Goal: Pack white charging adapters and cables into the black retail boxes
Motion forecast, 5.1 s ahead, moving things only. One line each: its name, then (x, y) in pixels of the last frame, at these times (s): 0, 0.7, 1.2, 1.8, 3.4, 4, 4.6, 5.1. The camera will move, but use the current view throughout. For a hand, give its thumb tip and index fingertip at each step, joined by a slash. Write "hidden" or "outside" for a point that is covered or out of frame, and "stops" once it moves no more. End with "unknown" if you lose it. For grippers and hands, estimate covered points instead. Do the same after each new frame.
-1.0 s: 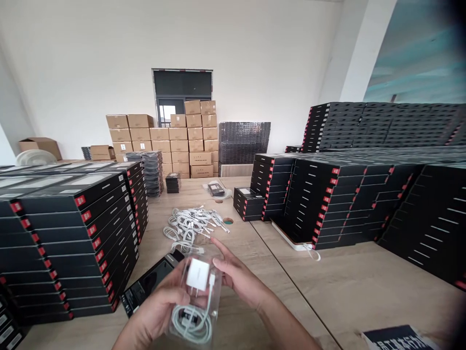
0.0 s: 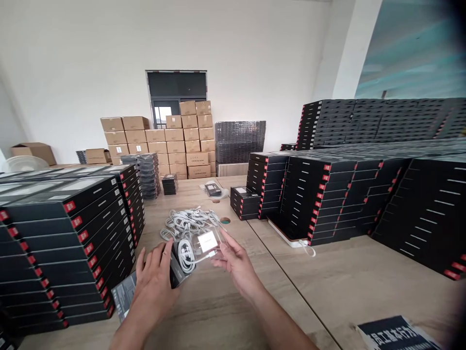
clear tray with white adapter and cable: (198, 249) (204, 273) (195, 287) (192, 288) hidden hidden hidden hidden
black retail box: (148, 284) (168, 285) (195, 286) (189, 288) hidden outside outside outside
left hand: (174, 275)/(174, 240) (190, 298)/(190, 245) (194, 278)/(174, 241) (175, 268)/(170, 260) unknown
right hand: (221, 242)/(220, 228) (203, 281)/(198, 257) (221, 241)/(210, 233) (209, 265)/(212, 259) (218, 250)/(206, 255) (198, 276)/(195, 281) (206, 257)/(202, 267) (194, 251)/(194, 252)

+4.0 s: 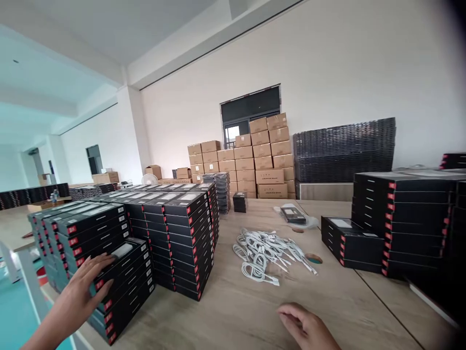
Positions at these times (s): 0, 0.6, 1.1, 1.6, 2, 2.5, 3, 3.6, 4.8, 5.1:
black retail box: (113, 261) (135, 246) (135, 246) hidden hidden hidden hidden hidden hidden hidden
coiled white cable: (257, 272) (257, 272) (254, 273) (276, 305) (281, 311) (287, 303) (285, 301) (280, 303) (281, 305) (274, 295)
left hand: (113, 279)/(117, 259) (244, 311)/(258, 316) (248, 282)/(244, 263) (282, 298)/(286, 315) (285, 302)/(290, 311) (293, 315)/(293, 307) (284, 305)/(284, 307) (285, 304)/(286, 308) (279, 294)/(288, 312) (279, 292)/(283, 307)
right hand: (280, 312)/(276, 317) (289, 295)/(284, 306) (273, 284)/(271, 285) (284, 292)/(284, 286) (285, 293)/(283, 293) (305, 281)/(304, 294) (302, 282)/(299, 290) (294, 285)/(293, 291) (292, 287)/(291, 287) (297, 300)/(295, 307)

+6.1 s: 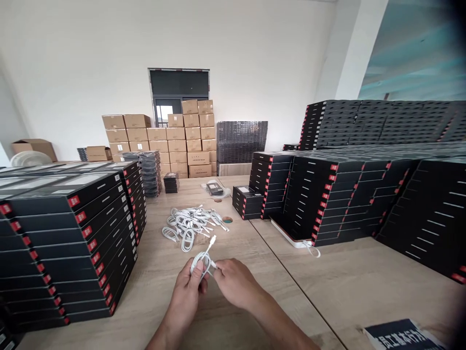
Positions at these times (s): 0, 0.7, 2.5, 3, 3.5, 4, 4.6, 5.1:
coiled white cable: (202, 263) (199, 271) (201, 271) (207, 283) (229, 278) stops
black retail box: (248, 193) (248, 193) (248, 193) (248, 193) (248, 193) (248, 193) (211, 213) (187, 264)
clear tray with white adapter: hidden hidden hidden hidden hidden hidden (211, 208) (185, 258)
left hand: (203, 260)/(208, 270) (197, 258)/(203, 269) (214, 275)/(209, 278) (211, 275)/(213, 282) (203, 262)/(205, 275) (201, 275)/(202, 277) (179, 248)/(188, 249) (187, 253)/(174, 235)
right hand: (219, 268)/(216, 283) (214, 254)/(205, 255) (205, 262)/(205, 269) (206, 252)/(201, 252) (231, 236)/(227, 257) (237, 214)/(239, 206) (215, 229)/(209, 217) (194, 282)/(192, 252)

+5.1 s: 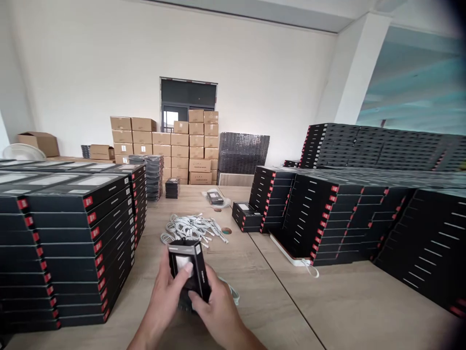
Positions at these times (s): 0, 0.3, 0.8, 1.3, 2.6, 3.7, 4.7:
coiled white cable: (232, 295) hidden hidden hidden (219, 264) (200, 283) (200, 291)
black retail box: (189, 274) (177, 276) (184, 286) (182, 282) (139, 306) stops
clear tray with white adapter: (186, 267) (190, 268) (196, 268) (203, 269) (179, 256) (190, 265) (192, 273)
left hand: (188, 263)/(175, 243) (188, 285)/(185, 246) (186, 301)/(200, 257) (188, 290)/(201, 256) (180, 257)/(178, 253) (198, 270)/(191, 264) (198, 276)/(195, 253)
right hand: (193, 294)/(192, 262) (205, 279)/(200, 255) (221, 280)/(211, 256) (207, 275)/(213, 271) (220, 257)/(218, 251) (203, 271)/(195, 269) (208, 263)/(213, 270)

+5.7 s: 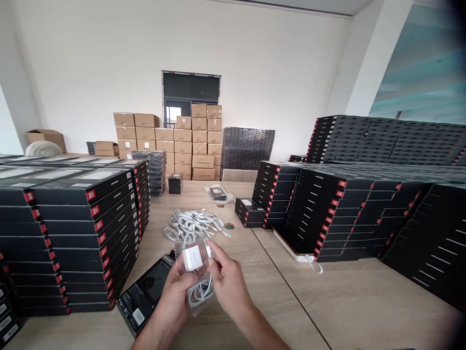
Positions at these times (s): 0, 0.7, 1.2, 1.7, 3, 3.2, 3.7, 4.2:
coiled white cable: (200, 290) (199, 295) (190, 289) (192, 291) (194, 315) (206, 300) (200, 258) (198, 255)
black retail box: (144, 296) (144, 296) (144, 296) (144, 296) (144, 296) (152, 288) (159, 295) (159, 282)
clear tray with white adapter: (196, 272) (196, 276) (186, 272) (188, 274) (196, 293) (210, 282) (212, 250) (210, 247)
left hand: (202, 275)/(200, 248) (199, 276)/(198, 251) (189, 271)/(186, 246) (190, 273)/(187, 246) (196, 289)/(204, 269) (189, 267)/(182, 245) (181, 292)/(183, 259) (183, 278)/(184, 240)
right hand: (209, 259)/(205, 241) (206, 257)/(199, 251) (200, 278)/(192, 248) (205, 267)/(193, 249) (215, 263)/(212, 243) (225, 250)/(221, 248) (237, 243)/(234, 235) (235, 245)/(233, 233)

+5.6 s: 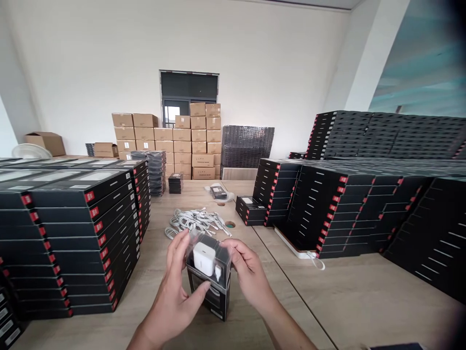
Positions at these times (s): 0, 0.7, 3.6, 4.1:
black retail box: (209, 287) (208, 275) outside outside
clear tray with white adapter: (208, 263) (209, 278) hidden hidden
right hand: (228, 244)/(219, 247) (225, 259)/(222, 258) unknown

